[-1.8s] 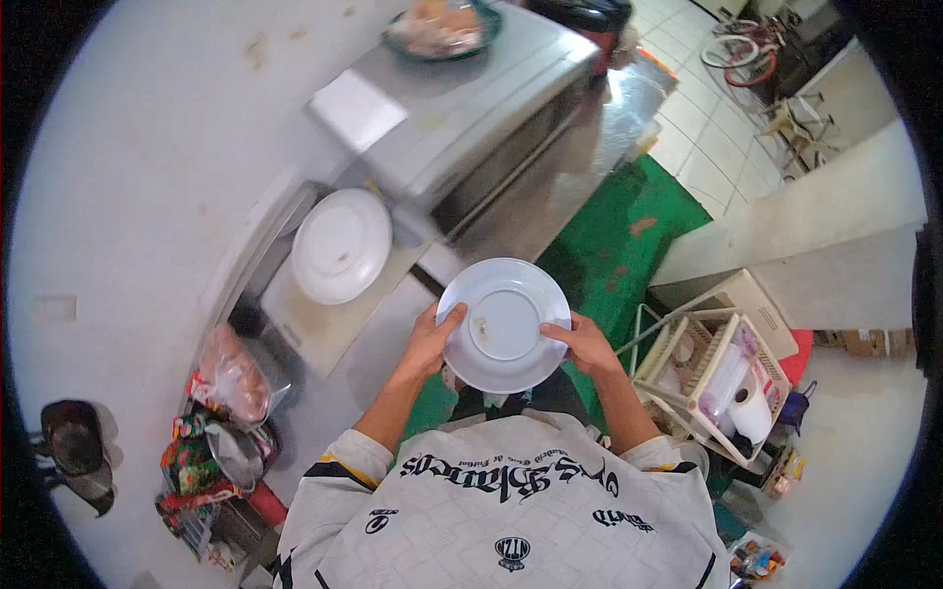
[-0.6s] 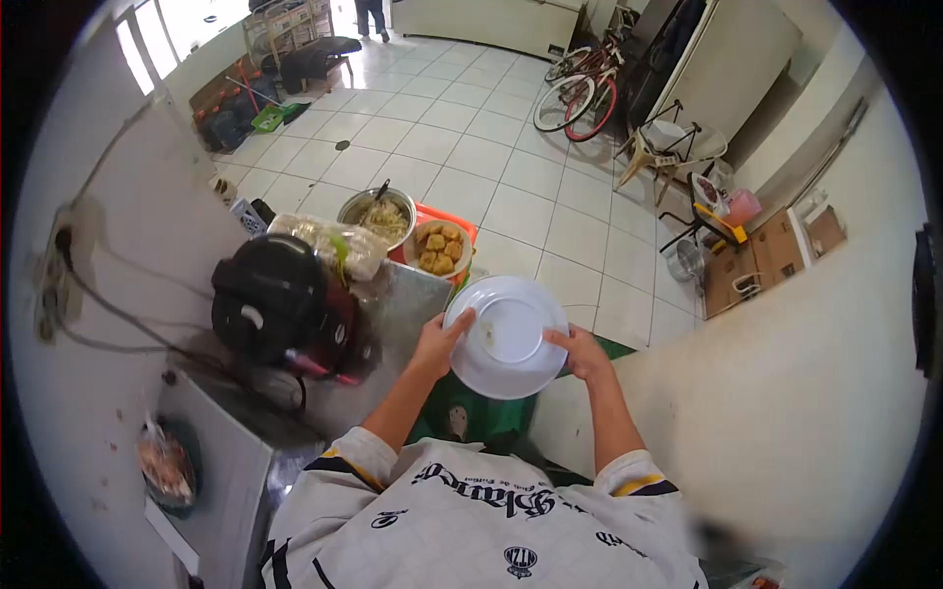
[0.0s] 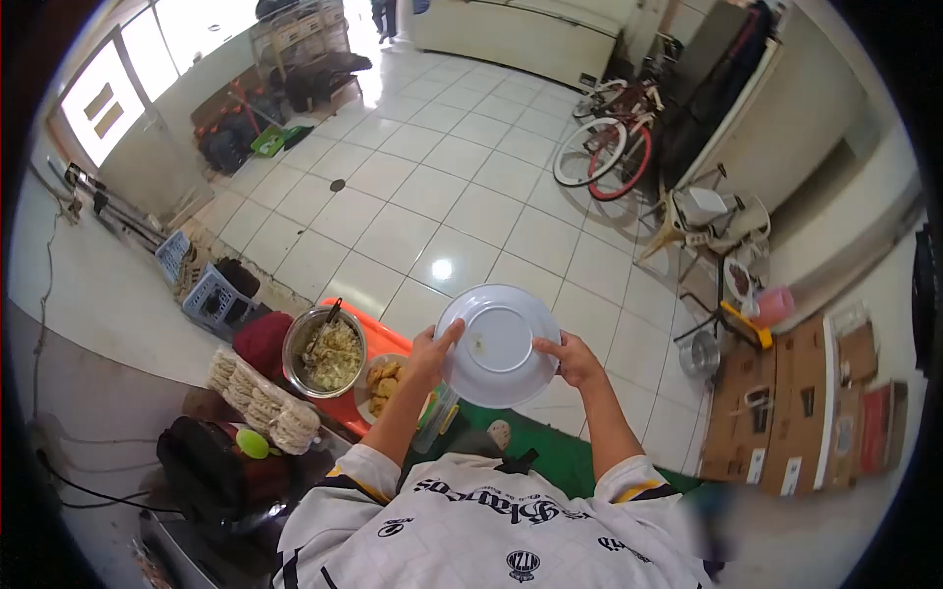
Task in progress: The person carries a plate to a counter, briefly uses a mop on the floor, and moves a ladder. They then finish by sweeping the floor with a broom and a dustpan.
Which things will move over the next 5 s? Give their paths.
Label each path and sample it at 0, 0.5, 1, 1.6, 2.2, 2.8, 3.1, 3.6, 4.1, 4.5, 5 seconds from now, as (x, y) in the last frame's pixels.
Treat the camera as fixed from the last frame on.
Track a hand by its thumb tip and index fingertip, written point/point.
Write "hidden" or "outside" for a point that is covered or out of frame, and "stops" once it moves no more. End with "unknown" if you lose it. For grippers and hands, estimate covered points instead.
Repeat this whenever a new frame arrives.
small bluish-white plate: (498, 346) (469, 176) (406, 96) (304, 87) (233, 96) (180, 119) (161, 128) (144, 143) (131, 160) (111, 179) (92, 211)
left hand: (458, 322)/(459, 330) (437, 166)/(439, 179) (383, 91)/(384, 104) (286, 95)/(287, 104) (219, 101)/(222, 109) (171, 125)/(173, 129) (153, 134)/(155, 138) (137, 148)/(140, 154) (124, 165)/(128, 171) (104, 184)/(108, 189) (87, 216)/(90, 220)
right hand: (537, 343)/(536, 338) (495, 158)/(494, 167) (423, 83)/(423, 93) (311, 70)/(312, 79) (239, 84)/(242, 90) (183, 109)/(186, 115) (165, 119)/(167, 124) (144, 135)/(146, 141) (130, 153)/(132, 159) (111, 172)/(113, 177) (91, 206)/(93, 210)

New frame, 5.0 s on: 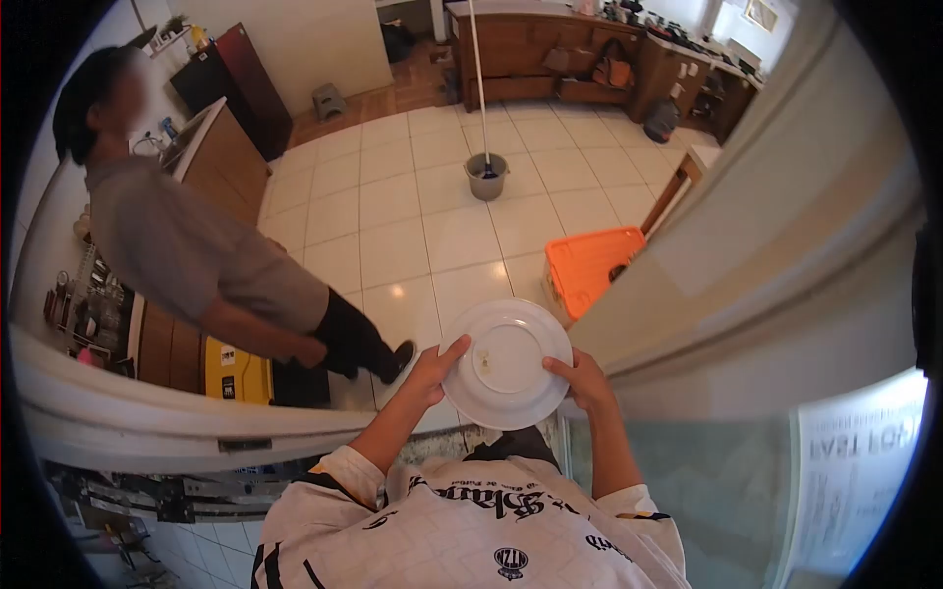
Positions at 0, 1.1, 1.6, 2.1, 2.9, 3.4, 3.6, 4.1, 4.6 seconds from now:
small bluish-white plate: (507, 362) (533, 76) (565, 39) (561, 18) outside (543, 0) (542, 1) (547, 3) (550, 4)
left hand: (465, 340)/(472, 344) (514, 62)/(516, 75) (549, 27)/(551, 38) (548, 11)/(548, 19) outside/(536, 0) outside/(533, 2) outside/(531, 4) outside/(538, 4) outside/(543, 2)
right hand: (547, 362)/(546, 355) (555, 72)/(556, 82) (582, 39)/(583, 47) (573, 14)/(575, 22) outside/(555, 0) outside/(550, 1) outside/(549, 1) outside/(555, 5) (561, 4)/(560, 8)

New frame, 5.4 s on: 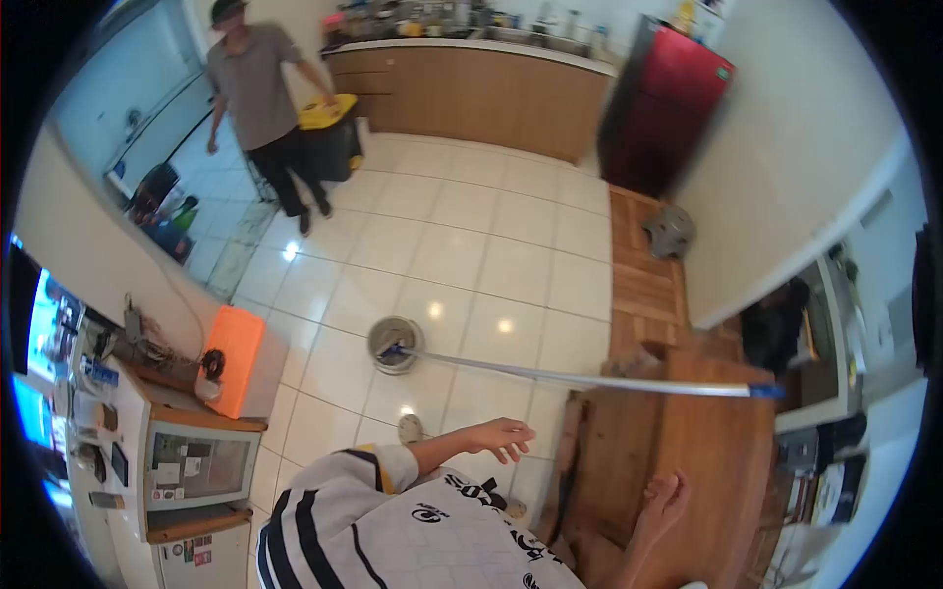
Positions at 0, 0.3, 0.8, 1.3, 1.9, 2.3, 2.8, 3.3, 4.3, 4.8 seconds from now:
left hand: (532, 434)/(532, 439) (309, 352)/(320, 359) (243, 355)/(256, 362) (197, 313)/(203, 322) (204, 271)/(207, 275) (179, 211)/(184, 216) (165, 227)/(166, 230) (155, 183)/(156, 185) (233, 69)/(236, 61) (273, 28)/(275, 23)
right hand: (676, 480)/(673, 472) (427, 324)/(434, 324) (440, 338)/(449, 348) (306, 219)/(311, 225) (264, 193)/(269, 196) (237, 188)/(242, 188) (186, 159)/(190, 160) (210, 153)/(209, 155) (235, 103)/(235, 104) (258, 84)/(258, 85)

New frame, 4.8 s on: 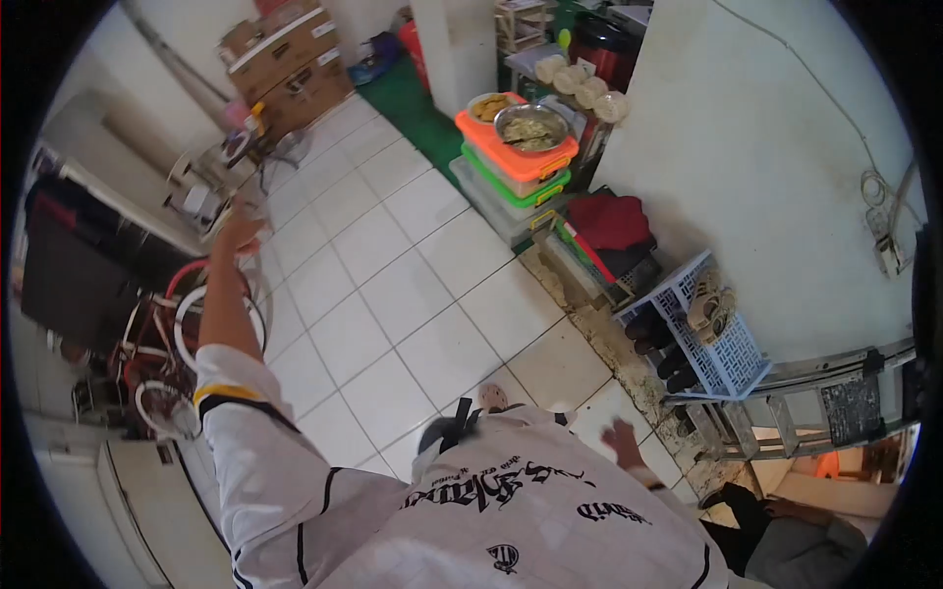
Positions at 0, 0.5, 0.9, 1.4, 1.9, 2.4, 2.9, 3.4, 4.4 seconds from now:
left hand: (260, 223)/(239, 195) (263, 146)/(251, 135) (294, 96)/(284, 94) (371, 73)/(370, 78) (487, 17)/(491, 22) outside/(543, 4) outside (654, 9)/(654, 13) (693, 47)/(700, 58)
right hand: (614, 421)/(611, 424) (489, 230)/(490, 236) (455, 222)/(456, 227) (436, 40)/(437, 44) (489, 18)/(492, 23) outside (614, 5)/(616, 8) (653, 25)/(651, 30) (672, 33)/(669, 40)

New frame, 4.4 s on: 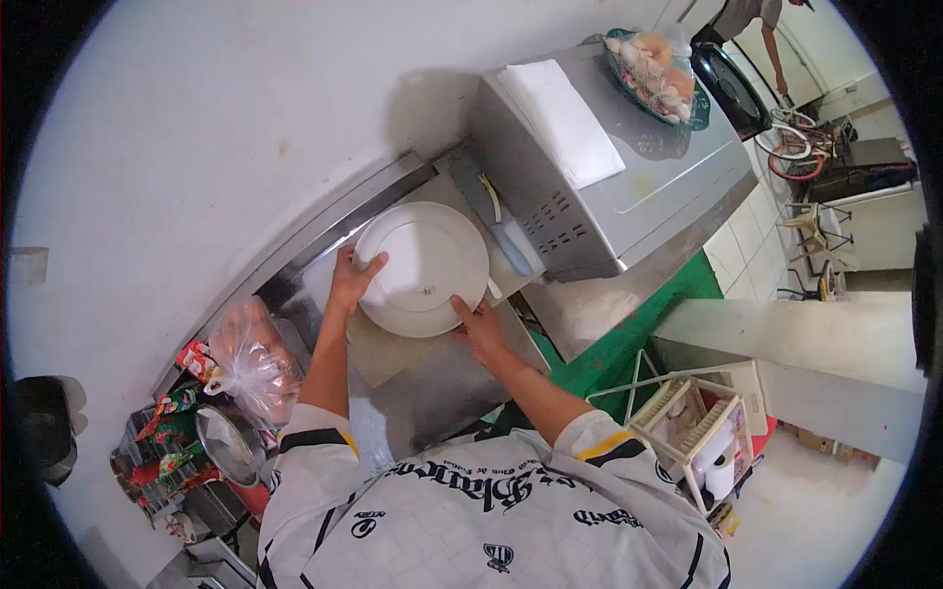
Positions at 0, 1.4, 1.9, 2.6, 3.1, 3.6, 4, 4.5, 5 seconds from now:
large off-white plate: (421, 269) (749, 353) (798, 257) (817, 176) (805, 119) (774, 52) (740, 5) outside outside
left hand: (384, 257)/(358, 247) (743, 344)/(730, 319) (798, 239)/(784, 226) (813, 164)/(803, 155) (802, 111)/(790, 106) (772, 47)/(762, 43) (740, 3)/outside outside outside
right hand: (457, 298)/(461, 294) (760, 385)/(753, 377) (809, 282)/(800, 280) (828, 192)/(820, 192) (818, 128)/(811, 125) (785, 60)/(778, 58) (748, 9)/(740, 8) outside outside

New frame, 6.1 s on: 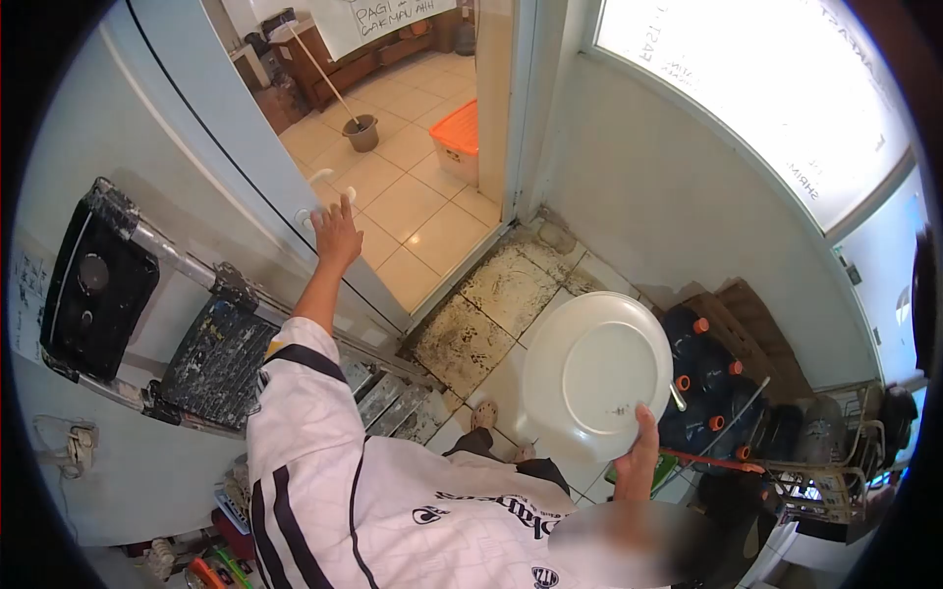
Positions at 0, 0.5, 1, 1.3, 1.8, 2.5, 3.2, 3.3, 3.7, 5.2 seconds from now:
large off-white plate: (600, 374) (635, 386) (666, 458) (666, 469) (598, 340) (411, 118) (299, 81) (294, 82) (298, 83) (415, 0)
glass door with white frame and handle: (386, 133) (491, 133) (789, 327) (717, 274) (682, 177) (551, 51) (452, 196) (480, 211) (457, 346) outside
left hand: (361, 230)/(345, 197) (434, 267)/(410, 230) (577, 328)/(570, 302) (677, 333)/(676, 296) (703, 327)/(696, 288) (446, 54)/(451, 49) (293, 211)/(288, 215) (301, 220)/(294, 222) (333, 234)/(329, 244) outside/(405, 4)
right hand: (639, 409)/(635, 392) (672, 417)/(668, 401) (689, 490)/(687, 475) (686, 502)/(685, 486) (613, 380)/(614, 373) (432, 111)/(437, 118) (313, 61)/(316, 69) (305, 64)/(307, 72) (312, 66)/(311, 74) outside/(426, 1)

